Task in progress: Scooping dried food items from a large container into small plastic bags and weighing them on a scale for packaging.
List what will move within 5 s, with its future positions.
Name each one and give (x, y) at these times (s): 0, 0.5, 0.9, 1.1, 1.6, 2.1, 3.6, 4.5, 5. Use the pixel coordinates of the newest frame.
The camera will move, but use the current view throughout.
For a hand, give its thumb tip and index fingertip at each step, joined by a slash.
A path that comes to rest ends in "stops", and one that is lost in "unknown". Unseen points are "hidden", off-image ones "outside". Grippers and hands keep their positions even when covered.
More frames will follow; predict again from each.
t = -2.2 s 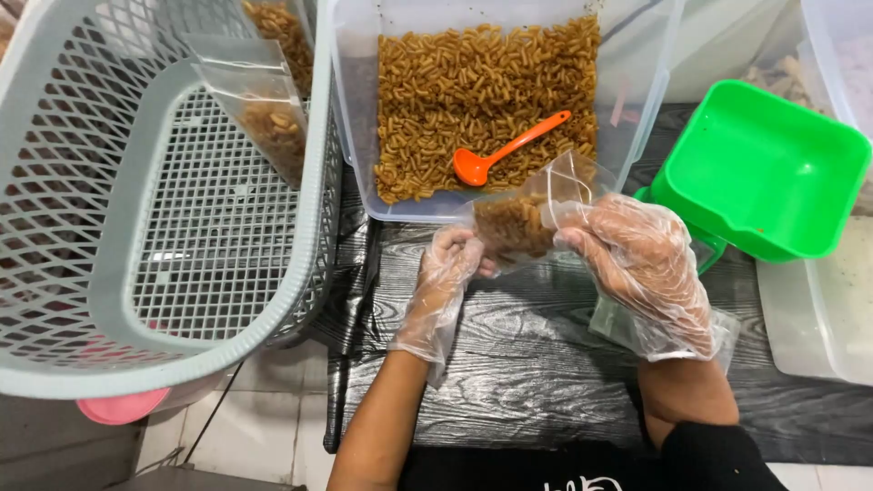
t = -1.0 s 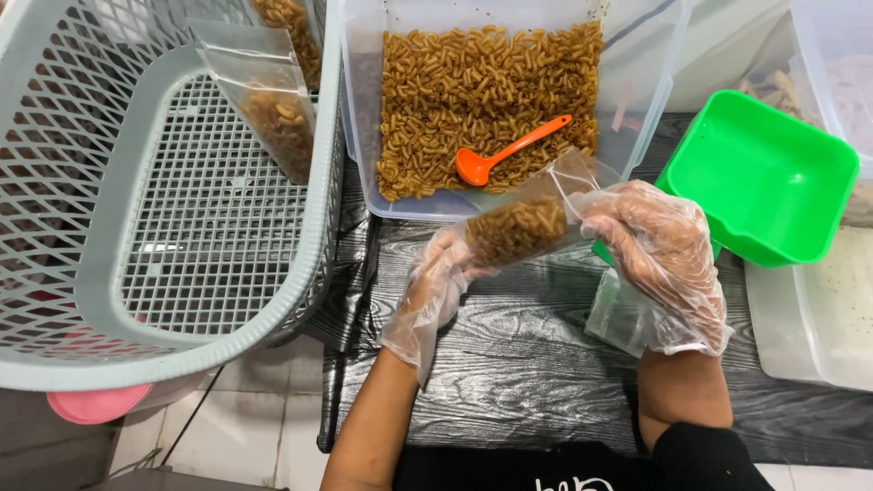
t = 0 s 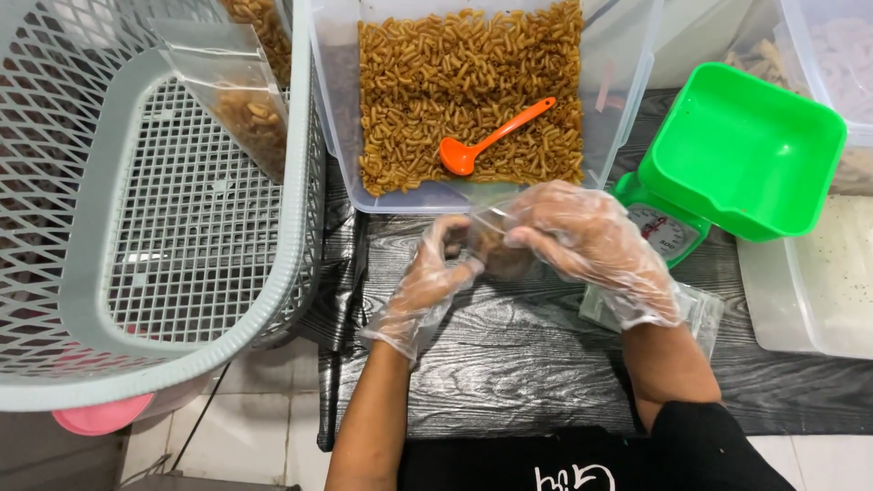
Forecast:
clear plastic bag filled with macaroni snacks: (498, 243) (477, 243) (481, 241) (479, 241) (482, 240) (518, 218) (755, 120) (757, 128) (757, 128)
left hand: (484, 267)/(472, 222) (501, 285)/(492, 222) (505, 282)/(487, 241) (497, 284)/(482, 246) (493, 283)/(482, 248) (577, 278)/(568, 208) (738, 136)/(749, 39) (505, 253)/(507, 241) (508, 252)/(510, 237)
right hand: (512, 230)/(517, 236) (515, 241)/(506, 233) (519, 237)/(513, 189) (512, 238)/(504, 189) (523, 240)/(515, 213) (563, 231)/(560, 227) (848, 120)/(860, 88) (486, 319)/(486, 315) (475, 319)/(480, 312)

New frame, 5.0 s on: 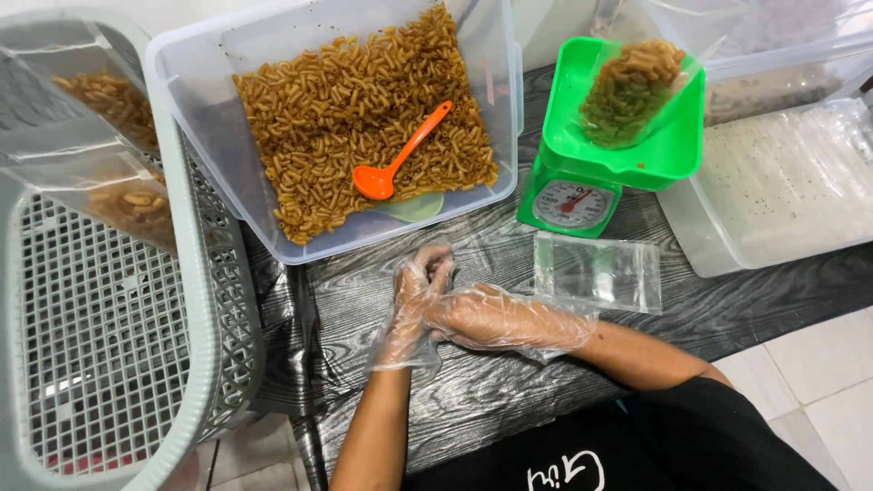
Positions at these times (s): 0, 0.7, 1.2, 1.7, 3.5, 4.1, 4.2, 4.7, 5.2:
clear plastic bag filled with macaroni snacks: (633, 86) (633, 86) (641, 53) (434, 266) (429, 216) (430, 249) (426, 255) (190, 106) (75, 228)
left hand: (450, 258)/(448, 243) (449, 262)/(447, 249) (444, 266)/(445, 250) (395, 314)/(387, 232) (398, 284)/(377, 241) (443, 306)/(414, 247) (441, 310)/(418, 254) (348, 372)/(291, 326) (377, 387)/(364, 339)
right hand: (436, 334)/(439, 326) outside outside (436, 224)/(435, 225) (458, 183)/(463, 189) (455, 235)/(466, 244) (450, 241)/(456, 246) outside (15, 169)/(28, 200)

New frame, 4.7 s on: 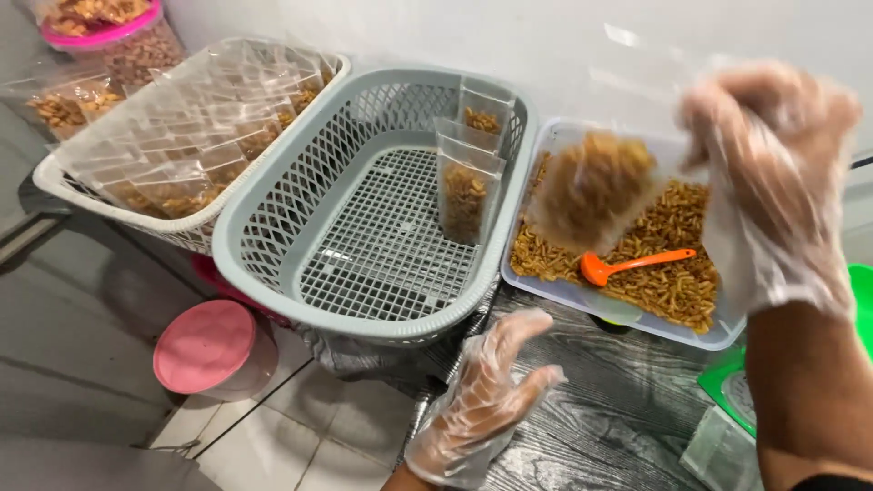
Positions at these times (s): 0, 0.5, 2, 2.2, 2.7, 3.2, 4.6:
clear plastic bag filled with macaroni snacks: (604, 170) (441, 189) (458, 221) stops
small clear plastic bag: (720, 453) hidden (728, 460) (700, 447) (687, 416) (670, 375) (616, 299)
left hand: (564, 370)/(546, 316) (551, 404)/(559, 366) (644, 438)/(659, 405) (647, 437)/(659, 389) (627, 388)/(642, 355) (604, 365)/(617, 321) (577, 323)/(561, 208)
right hand: (680, 103)/(684, 134) (465, 149)/(457, 165) outside/(765, 440) (720, 483)/(733, 428) (667, 380)/(662, 334) (699, 347)/(695, 336) (657, 316)/(644, 299)

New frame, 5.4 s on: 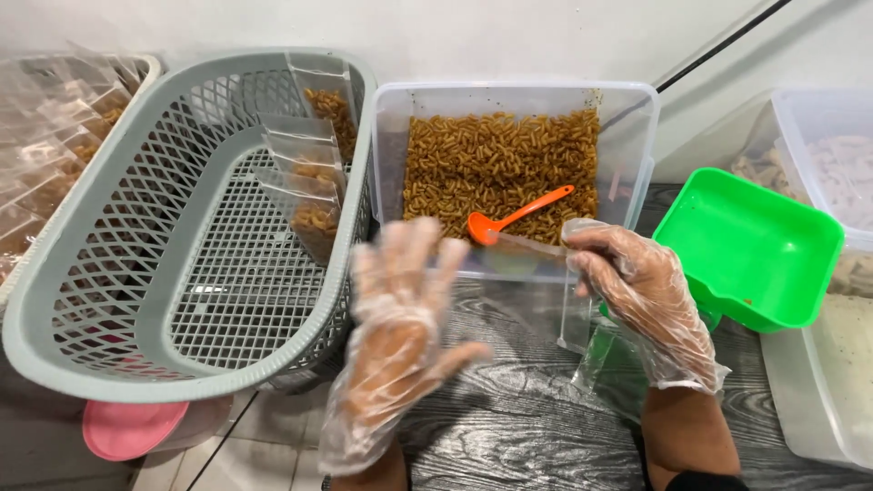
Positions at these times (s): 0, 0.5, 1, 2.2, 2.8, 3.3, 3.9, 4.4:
small clear plastic bag: (543, 280) (545, 295) (507, 316) (498, 304) (452, 277) (451, 279) (469, 299) (479, 310)
orange plastic ladle: (511, 218) (511, 218) (511, 218) (511, 218) (511, 218) (516, 217) (509, 225) (474, 216)
left hand: (496, 349)/(464, 238) (564, 355)/(540, 228) (531, 364)/(536, 247) (523, 337)/(544, 258) (490, 286)/(452, 221) (488, 289)/(454, 229) (508, 304)/(477, 248) (505, 339)/(495, 248)
right hand: (574, 258)/(566, 244) (556, 250)/(548, 233) (529, 312)/(524, 304) (538, 283)/(521, 280) (531, 241)/(526, 220) (546, 212)/(541, 207) (542, 224)/(542, 207) (507, 191)/(505, 199)

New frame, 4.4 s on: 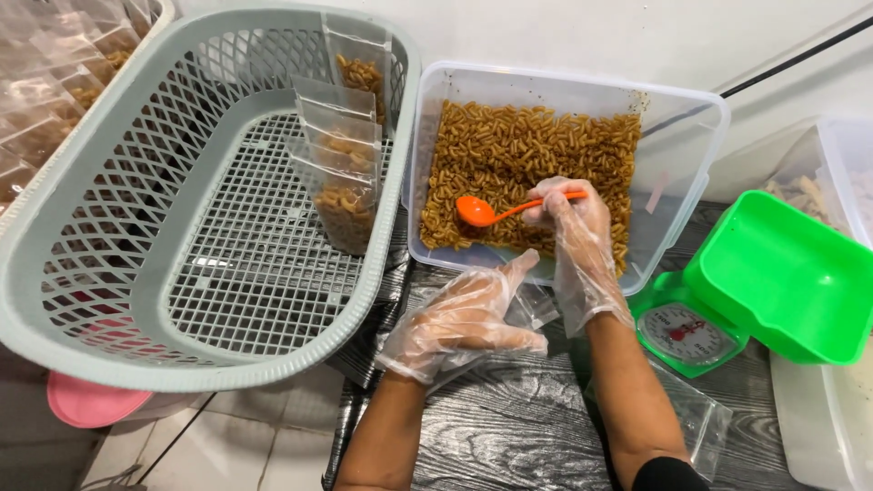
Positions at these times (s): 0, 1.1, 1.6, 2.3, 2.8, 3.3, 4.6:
small clear plastic bag: (518, 311) (494, 261) (487, 244) (485, 243) (480, 243) (483, 241) (492, 238)
orange plastic ladle: (511, 210) (531, 201) (561, 196) (535, 208) (543, 231) (577, 196) (572, 205)
left hand: (550, 345)/(537, 247) (527, 279)/(478, 207) (516, 259)/(467, 193) (511, 253)/(460, 188) (510, 258)/(462, 190) (511, 254)/(462, 188) (517, 249)/(469, 185)
right hand: (550, 187)/(546, 196) (558, 185)/(565, 188) (583, 194)/(591, 191) (554, 253)/(546, 249) (577, 198)/(580, 197) (615, 182)/(621, 183) (602, 219)/(613, 220)

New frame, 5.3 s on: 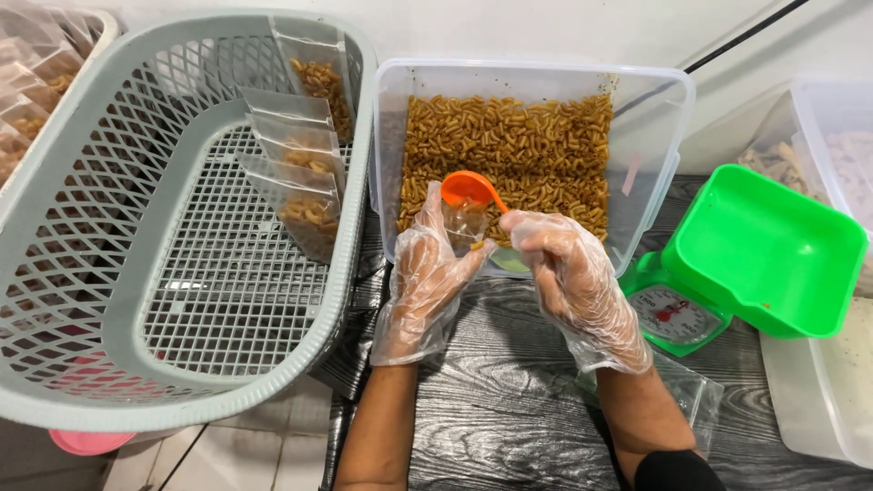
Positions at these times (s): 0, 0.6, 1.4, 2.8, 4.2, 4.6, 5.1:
orange plastic ladle: (501, 206) (546, 227) (558, 210) (560, 184) (563, 211) (576, 183) (566, 173)
right hand: (520, 244)/(518, 242) (626, 190)/(627, 196) (615, 166)/(624, 171) (581, 170)/(589, 177) (592, 171)/(599, 172) (604, 163)/(609, 166) (587, 163)/(592, 169)

